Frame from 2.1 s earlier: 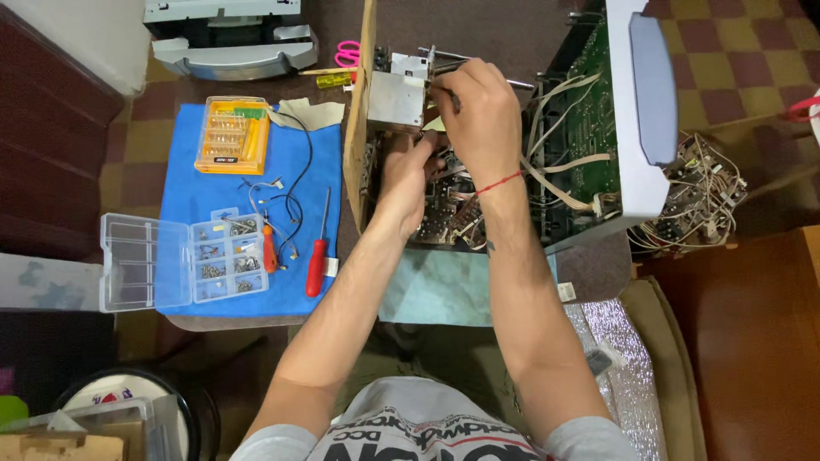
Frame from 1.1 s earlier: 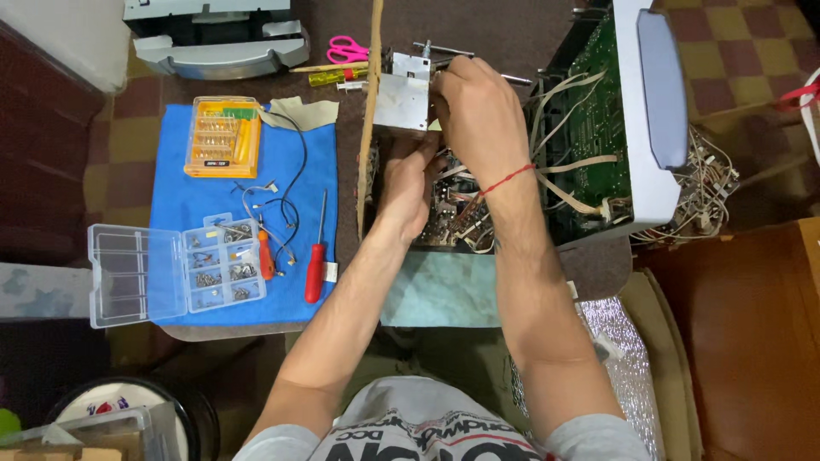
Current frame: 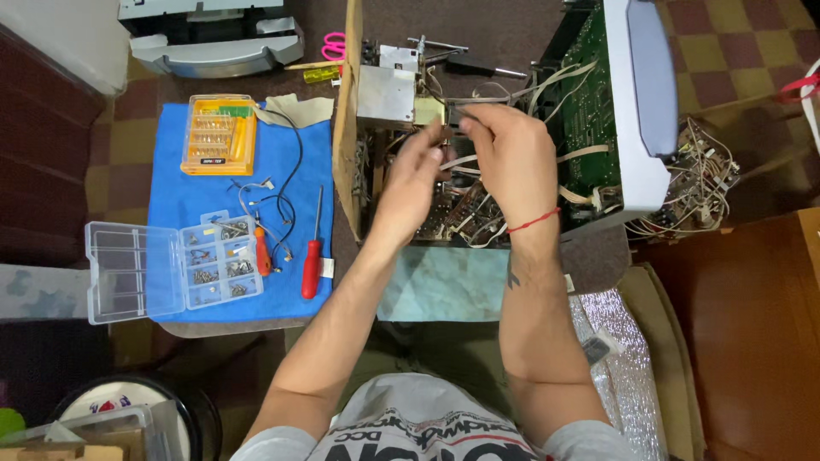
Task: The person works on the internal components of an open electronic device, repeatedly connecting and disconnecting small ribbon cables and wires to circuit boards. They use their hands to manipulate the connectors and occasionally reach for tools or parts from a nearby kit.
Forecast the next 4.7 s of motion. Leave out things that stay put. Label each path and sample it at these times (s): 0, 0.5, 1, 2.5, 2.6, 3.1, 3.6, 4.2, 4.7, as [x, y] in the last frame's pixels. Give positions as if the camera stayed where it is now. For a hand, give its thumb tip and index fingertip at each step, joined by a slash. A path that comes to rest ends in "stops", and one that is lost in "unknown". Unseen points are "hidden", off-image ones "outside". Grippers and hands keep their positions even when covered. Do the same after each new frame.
thin dark connector wire: [441, 101] [447, 119] [444, 125] [436, 135] [435, 135] [438, 140] [437, 136] [443, 132] [446, 129]
left hand: [440, 155]/[442, 124] [465, 173]/[480, 167] [444, 167]/[455, 159] [405, 221]/[416, 202] [406, 221]/[414, 201] [412, 210]/[418, 190] [416, 192]/[433, 189] [437, 175]/[448, 171] [443, 162]/[449, 149]
right hand: [472, 120]/[459, 109] [438, 120]/[428, 112] [467, 144]/[455, 114] [438, 183]/[438, 179] [437, 184]/[437, 179] [446, 186]/[440, 181] [446, 184]/[444, 183] [451, 189]/[449, 187] [454, 196]/[451, 194]

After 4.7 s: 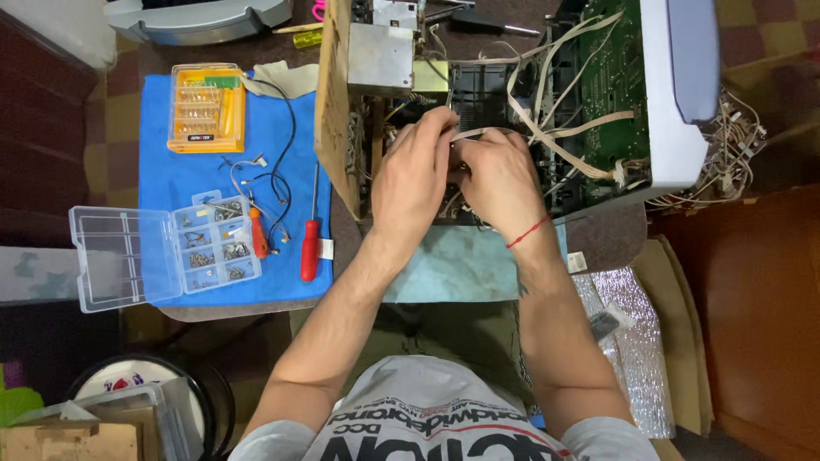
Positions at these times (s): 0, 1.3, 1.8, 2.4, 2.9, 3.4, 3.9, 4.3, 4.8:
left hand: [448, 136]/[455, 120] [412, 147]/[447, 118] [409, 164]/[440, 124] [409, 167]/[431, 120] [409, 169]/[428, 120] [430, 171]/[444, 160] [442, 199]/[432, 180] [440, 195]/[432, 179] [449, 200]/[437, 204]
right hand: [460, 172]/[457, 169] [450, 161]/[452, 160] [450, 162]/[443, 153] [450, 155]/[439, 142] [450, 161]/[450, 152] [469, 139]/[478, 129] [488, 105]/[483, 92] [476, 111]/[475, 73] [467, 136]/[466, 118]

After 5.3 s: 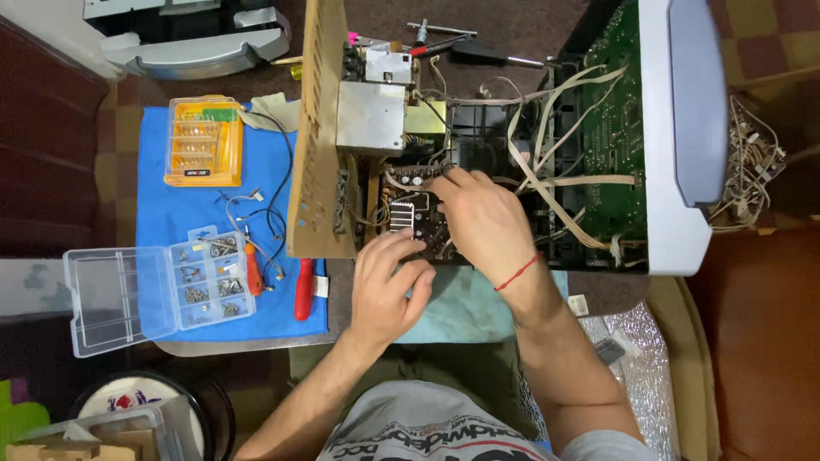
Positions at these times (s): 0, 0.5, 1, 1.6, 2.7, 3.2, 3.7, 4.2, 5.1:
left hand: [433, 269]/[429, 269] [428, 268]/[425, 271] [425, 276]/[423, 276] [424, 283]/[427, 274] [200, 357]/[229, 352] [202, 321]/[211, 327] [211, 306]/[218, 289] [211, 305]/[219, 295] [207, 303]/[217, 296]
right hand: [439, 204]/[433, 192] [443, 168]/[437, 162] [437, 172]/[420, 164] [435, 185]/[454, 132] [305, 349]/[293, 347] [251, 314]/[242, 315] [264, 253]/[260, 240] [259, 243]/[268, 230] [267, 227]/[268, 220]

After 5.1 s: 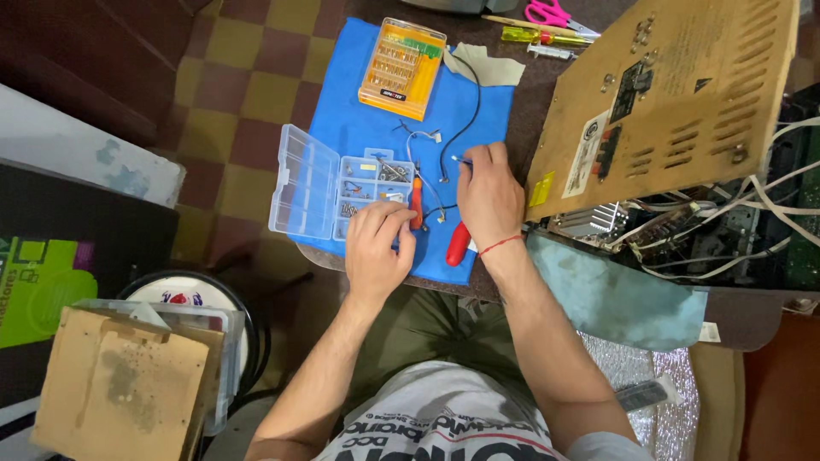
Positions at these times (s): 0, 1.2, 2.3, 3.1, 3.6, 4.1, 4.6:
long black cable with white connectors: [470, 120] [451, 142] [467, 142] [434, 183] [442, 172] [479, 208] [545, 246]
strip of beige masking tape: [484, 67] [474, 76] [498, 146] [460, 85] stops
left hand: [405, 220]/[415, 216] [404, 221]/[421, 208] [469, 202]/[481, 181] [447, 207]/[462, 200] [469, 211]/[474, 192] [524, 253]/[503, 241] [578, 278]/[546, 300]
right hand: [464, 167]/[467, 161] [460, 207]/[463, 208] [488, 233]/[472, 246] [486, 244]/[470, 248] [513, 284]/[513, 277] [557, 301]/[579, 297] [653, 302]/[687, 295]

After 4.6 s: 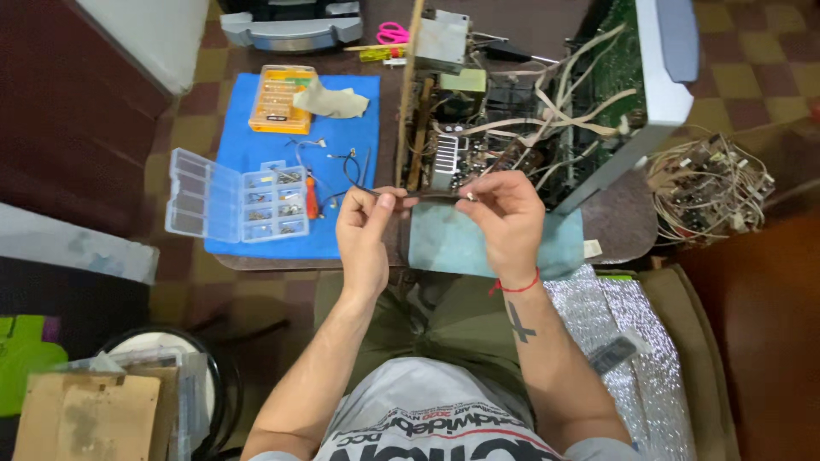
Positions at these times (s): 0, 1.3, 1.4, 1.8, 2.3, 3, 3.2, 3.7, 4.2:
long black cable with white connectors: [400, 196] [484, 115] [486, 108] [492, 92] [489, 111] [485, 120] [487, 117] [489, 95] [476, 55]
left hand: [390, 194]/[374, 219] [463, 135]/[456, 104] [473, 132]/[451, 90] [486, 135]/[475, 91] [486, 115]/[492, 97] [478, 115]/[477, 107] [483, 112]/[482, 105] [488, 102]/[494, 86] [480, 85]/[474, 63]
right hand: [456, 200]/[479, 187] [535, 87]/[530, 66] [534, 82]/[533, 63] [519, 84]/[525, 63] [499, 100]/[500, 83] [499, 111]/[492, 89] [502, 107]/[498, 89] [501, 82]/[502, 75] [486, 27]/[480, 25]

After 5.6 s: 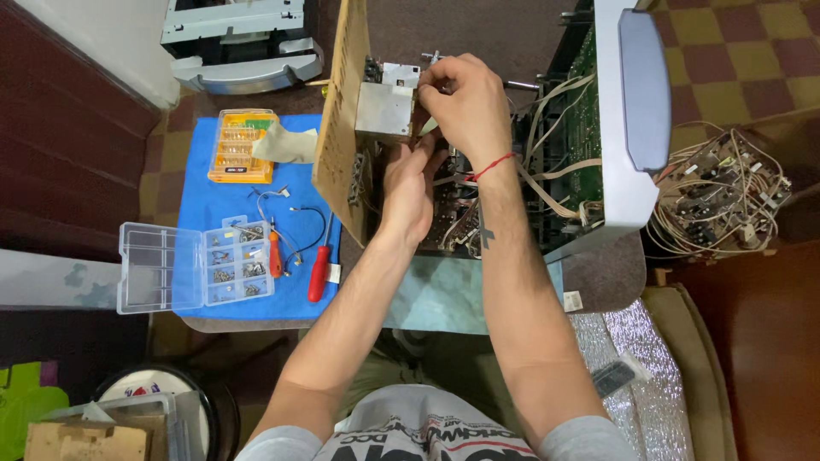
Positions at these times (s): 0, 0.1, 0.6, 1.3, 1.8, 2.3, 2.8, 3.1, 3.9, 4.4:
long black cable with white connectors: [424, 118] [423, 118] [423, 118] [421, 119] [421, 118] [436, 116] [431, 141] [426, 168] [435, 184] [441, 176]
left hand: [429, 139]/[424, 118] [429, 139]/[424, 119] [429, 139]/[429, 125] [433, 141]/[428, 119] [429, 140]/[428, 116] [439, 158]/[437, 125] [421, 170]/[417, 128] [425, 165]/[422, 149] [425, 181]/[426, 173] [429, 172]/[431, 160]
right hand: [428, 88]/[424, 91] [428, 88]/[424, 91] [422, 87]/[421, 91] [423, 91]/[424, 92] [426, 90]/[423, 94] [442, 84]/[432, 82] [442, 119]/[434, 116] [439, 150]/[427, 142] [443, 168]/[438, 158] [451, 160]/[446, 152]

